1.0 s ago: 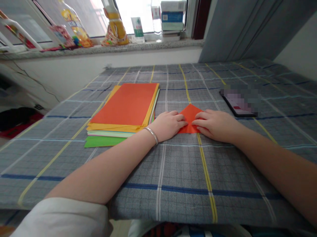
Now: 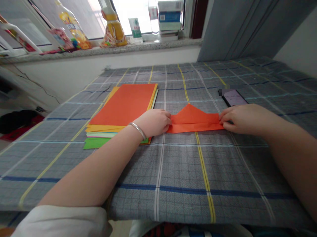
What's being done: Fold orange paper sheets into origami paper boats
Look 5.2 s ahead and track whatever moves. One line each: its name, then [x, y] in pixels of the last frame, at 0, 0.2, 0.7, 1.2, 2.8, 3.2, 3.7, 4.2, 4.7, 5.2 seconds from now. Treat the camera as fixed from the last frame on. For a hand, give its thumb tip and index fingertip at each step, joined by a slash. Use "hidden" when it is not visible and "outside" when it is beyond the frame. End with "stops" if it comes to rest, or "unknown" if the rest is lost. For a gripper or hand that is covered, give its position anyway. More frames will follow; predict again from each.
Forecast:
left hand: [168, 125]/[168, 128] [163, 123]/[163, 127] [182, 131]/[186, 120] [179, 120]/[181, 118] [176, 118]/[182, 109] [173, 121]/[175, 108] [173, 119]/[178, 116] [187, 138]/[186, 125] [180, 129]/[179, 128] [178, 120]/[174, 123]
right hand: [223, 122]/[224, 126] [223, 121]/[225, 125] [202, 128]/[196, 115] [203, 125]/[195, 121] [211, 110]/[211, 103] [211, 115]/[210, 111] [213, 116]/[207, 108] [197, 137]/[188, 125] [203, 128]/[194, 128] [205, 118]/[208, 119]

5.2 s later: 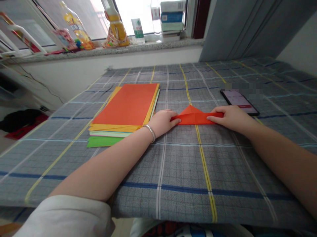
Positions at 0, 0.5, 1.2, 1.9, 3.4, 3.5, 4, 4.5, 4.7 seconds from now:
left hand: [179, 120]/[175, 123] [177, 120]/[177, 119] [176, 120]/[178, 117] [178, 120]/[185, 120] [171, 122]/[167, 122] [171, 121]/[167, 122] [170, 118]/[173, 114] [188, 134]/[196, 120] [189, 135]/[197, 121]
right hand: [206, 118]/[210, 119] [206, 118]/[209, 119] [210, 117]/[213, 117] [197, 127]/[188, 127] [195, 117]/[197, 117] [195, 116]/[197, 116] [197, 115]/[200, 116] [197, 114]/[199, 116] [202, 114]/[202, 115]

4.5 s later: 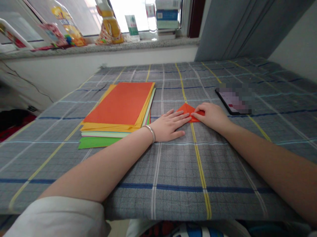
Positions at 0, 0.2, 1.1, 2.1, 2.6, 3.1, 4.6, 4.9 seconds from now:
left hand: [184, 133]/[191, 119] [184, 134]/[192, 120] [185, 134]/[192, 121] [185, 135]/[189, 123] [185, 135]/[189, 124] [185, 135]/[192, 123] [162, 122]/[157, 125] [179, 124]/[178, 119]
right hand: [192, 113]/[194, 115] [197, 113]/[197, 114] [205, 113]/[203, 109] [199, 125]/[194, 125] unknown

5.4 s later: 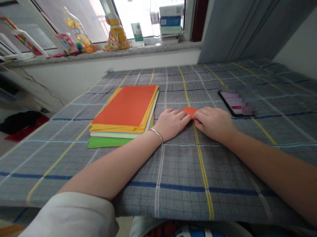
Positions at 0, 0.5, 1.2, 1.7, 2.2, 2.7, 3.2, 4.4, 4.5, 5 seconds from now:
folded orange paper: [190, 113] [191, 114] [190, 112] [191, 115] [189, 116] [189, 115] [190, 115] [191, 115] [191, 115] [194, 120]
left hand: [187, 122]/[185, 121] [185, 119]/[182, 120] [181, 116]/[178, 117] [187, 120]/[186, 120] [182, 120]/[181, 119] [176, 117]/[176, 116] [179, 118]/[177, 117] [166, 114]/[168, 115] [165, 114]/[168, 114] [172, 116]/[171, 115]
right hand: [195, 119]/[197, 121] [200, 115]/[200, 117] [214, 108]/[211, 105] [196, 121]/[195, 121] [195, 123]/[193, 124] [198, 121]/[198, 123] [200, 118]/[200, 120] [205, 121]/[203, 123] [206, 120]/[204, 122] [209, 128]/[209, 128]

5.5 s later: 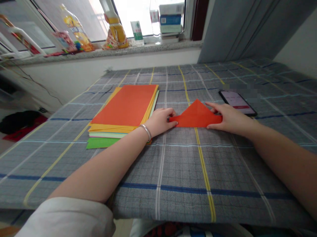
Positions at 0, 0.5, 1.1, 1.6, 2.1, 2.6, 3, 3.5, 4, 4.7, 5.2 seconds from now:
left hand: [175, 122]/[174, 119] [180, 124]/[181, 123] [182, 129]/[184, 123] [176, 131]/[182, 124] [184, 128]/[184, 125] [181, 129]/[179, 128] [183, 129]/[181, 128] [182, 128]/[181, 126] [184, 128]/[182, 125] [182, 129]/[184, 124] [182, 128]/[191, 119]
right hand: [206, 124]/[204, 103] [215, 112]/[209, 113] [204, 123]/[204, 123] [200, 129]/[196, 122] [189, 128]/[190, 129] [189, 127]/[192, 128] [189, 127]/[193, 128] [192, 127]/[191, 127] [193, 129]/[186, 132] [202, 128]/[194, 133] [198, 130]/[190, 130]

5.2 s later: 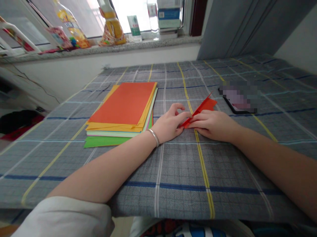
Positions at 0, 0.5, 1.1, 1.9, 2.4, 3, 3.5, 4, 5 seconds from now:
folded orange paper: [200, 111] [200, 111] [199, 111] [199, 111] [200, 115] [199, 115] [202, 114] [202, 116] [191, 105]
left hand: [181, 126]/[190, 117] [184, 129]/[186, 129] [176, 131]/[180, 130] [176, 125]/[179, 127] [186, 133]/[187, 129] [186, 132]/[193, 117] [187, 134]/[194, 124] [190, 133]/[194, 123] [181, 119]/[187, 115]
right hand: [197, 127]/[189, 128] [196, 127]/[188, 128] [197, 127]/[189, 128] [195, 127]/[189, 128] [197, 128]/[193, 111] [203, 118]/[199, 110] [210, 112]/[202, 102] [209, 125]/[199, 113] [204, 111]/[200, 94]

